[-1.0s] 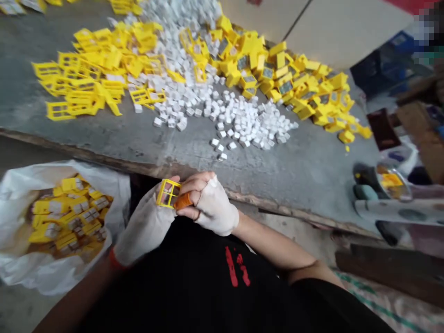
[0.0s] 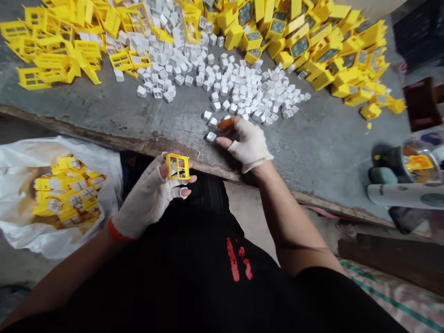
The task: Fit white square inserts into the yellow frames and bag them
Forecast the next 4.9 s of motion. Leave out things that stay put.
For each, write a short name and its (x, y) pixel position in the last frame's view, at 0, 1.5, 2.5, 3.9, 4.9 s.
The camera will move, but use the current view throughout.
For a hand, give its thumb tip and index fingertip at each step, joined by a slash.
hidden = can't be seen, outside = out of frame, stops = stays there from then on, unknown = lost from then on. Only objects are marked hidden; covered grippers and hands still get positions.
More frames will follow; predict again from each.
yellow four-slot frame: (178, 166) (178, 172) (177, 175) (176, 173) (102, 156)
white square insert: (211, 137) (172, 168) (174, 171) (171, 168) (93, 153)
white square insert: hidden hidden (180, 181) (172, 177) (101, 162)
white square insert: hidden hidden hidden (209, 132) (102, 149)
left hand: (174, 160)/(177, 158) (175, 166)/(176, 162) (178, 171)/(174, 164) (170, 163)/(177, 163) (88, 155)/(96, 154)
right hand: (214, 138)/(214, 131) (190, 180)/(181, 172) (182, 189)/(183, 180) (211, 136)/(203, 133) (143, 83)/(140, 84)

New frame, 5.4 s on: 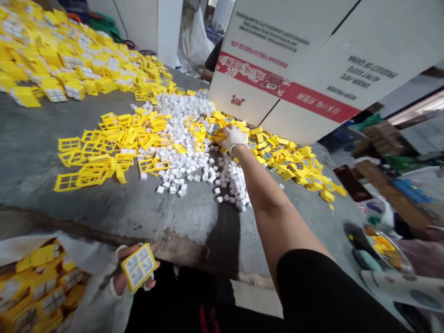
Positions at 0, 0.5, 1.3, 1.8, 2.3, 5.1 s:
yellow four-slot frame: hidden hidden (194, 295) (205, 305) (205, 318) hidden
yellow plastic housing: hidden (238, 163) (223, 185) (224, 226) (225, 322) hidden
white square insert: hidden hidden (189, 290) (200, 299) hidden hidden
white square insert: hidden hidden (192, 306) (201, 314) hidden hidden
white square insert: hidden hidden (197, 285) (207, 295) hidden hidden
right hand: (217, 141)/(217, 135) (236, 168)/(228, 158) (222, 192)/(220, 178) (226, 235)/(219, 217) outside/(211, 297) (208, 274)/(203, 258)

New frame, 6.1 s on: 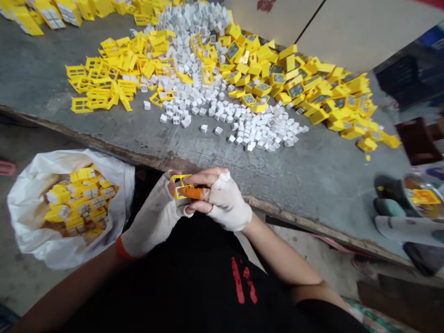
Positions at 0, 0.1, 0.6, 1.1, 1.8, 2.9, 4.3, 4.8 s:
yellow four-slot frame: (182, 187) (179, 184) (180, 180) (187, 193) (172, 174) (200, 198) (191, 191) (186, 191)
white square insert: (219, 130) (219, 130) (208, 148) (183, 188) (173, 169) hidden hidden hidden
left hand: (177, 180)/(180, 174) (174, 179)/(178, 174) (174, 172)/(182, 175) (181, 181)/(188, 187) (165, 165)/(174, 170) (202, 197)/(198, 184) (186, 183)/(191, 181) (183, 183)/(185, 181)
right hand: (190, 198)/(183, 190) (210, 156)/(203, 150) (204, 152)/(204, 146) (190, 189)/(185, 190) (204, 133)/(202, 128) (212, 203)/(206, 210) (195, 194)/(193, 192) (228, 140)/(227, 139)

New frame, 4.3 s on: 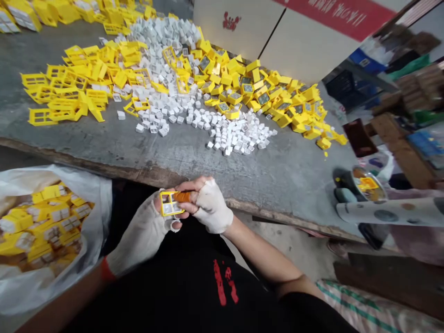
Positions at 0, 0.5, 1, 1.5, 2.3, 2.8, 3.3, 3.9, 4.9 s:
yellow four-slot frame: (171, 203) (167, 204) (170, 202) (165, 196) (159, 208) (168, 219) (177, 228) (172, 204) (167, 222)
yellow plastic housing: hidden hidden hidden hidden (218, 106) (210, 175) (212, 173) (194, 197) (181, 218)
white square insert: (210, 145) (208, 147) (166, 199) (162, 186) (154, 209) (165, 233) (183, 258) (164, 214) hidden
left hand: (164, 196)/(171, 193) (163, 195)/(166, 193) (168, 195)/(174, 190) (160, 189)/(162, 180) (156, 193)/(160, 186) (163, 213)/(165, 202) (179, 226)/(178, 211) (169, 200)/(172, 186) (168, 217)/(176, 196)
right hand: (176, 206)/(175, 203) (208, 147)/(207, 147) (160, 205)/(163, 201) (234, 117)/(229, 110) (215, 113)/(220, 104) (209, 175)/(204, 173) (219, 184)/(206, 161) (194, 217)/(182, 180) (178, 245)/(164, 207)

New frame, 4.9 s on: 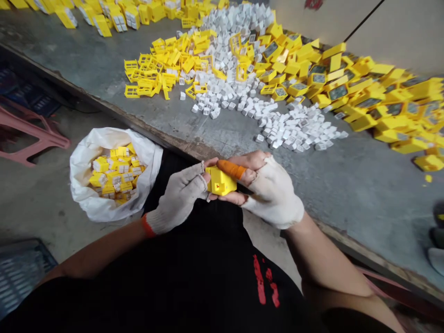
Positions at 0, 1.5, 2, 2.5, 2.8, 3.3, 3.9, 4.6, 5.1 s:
yellow four-slot frame: hidden hidden hidden (201, 151) (182, 152) (193, 153) (177, 149) (182, 155) (190, 154)
white square insert: hidden hidden hidden hidden (215, 117) (197, 150) (179, 145) (184, 151) (192, 149)
white square insert: hidden hidden hidden hidden hidden hidden (206, 113) (206, 140) (197, 160)

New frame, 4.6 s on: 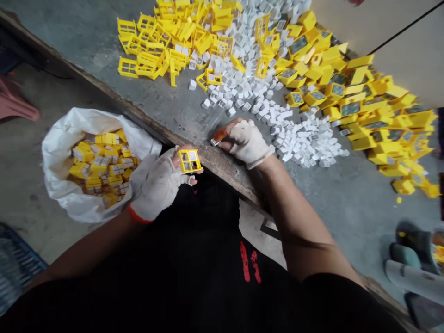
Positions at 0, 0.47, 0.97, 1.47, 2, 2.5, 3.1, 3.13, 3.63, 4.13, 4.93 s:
yellow four-slot frame: (190, 161) (202, 164) (195, 154) (199, 157) (183, 157) (205, 171) (239, 193) (240, 191) (227, 162) (175, 177) (226, 189)
white square insert: (193, 156) (205, 158) (199, 150) (193, 151) (187, 153) (210, 169) (245, 193) (246, 191) (233, 160) (181, 174) (229, 181)
white square insert: (214, 142) (207, 169) (199, 158) (203, 162) (188, 161) (208, 177) (239, 201) (240, 199) (231, 169) (179, 182) (232, 191)
white square insert: hidden hidden (229, 112) (197, 147) (179, 153) (203, 165) (239, 184) (240, 183) (224, 156) (171, 172) (221, 185)
white square insert: hidden hidden hidden hidden (205, 107) (220, 134) (250, 190) (255, 189) (220, 193) (201, 194) (264, 207)
left hand: (183, 154)/(190, 150) (198, 158)/(201, 152) (185, 144)/(193, 144) (190, 147)/(203, 149) (174, 149)/(184, 148) unknown
right hand: (215, 145)/(211, 143) (207, 172)/(204, 170) (232, 116)/(233, 114) (198, 151)/(198, 151) (208, 109)/(204, 101) (200, 173)/(195, 166) (277, 166)/(265, 158) (289, 150)/(278, 144) (310, 92)/(296, 99) (206, 201)/(202, 197) (258, 219)/(256, 197)

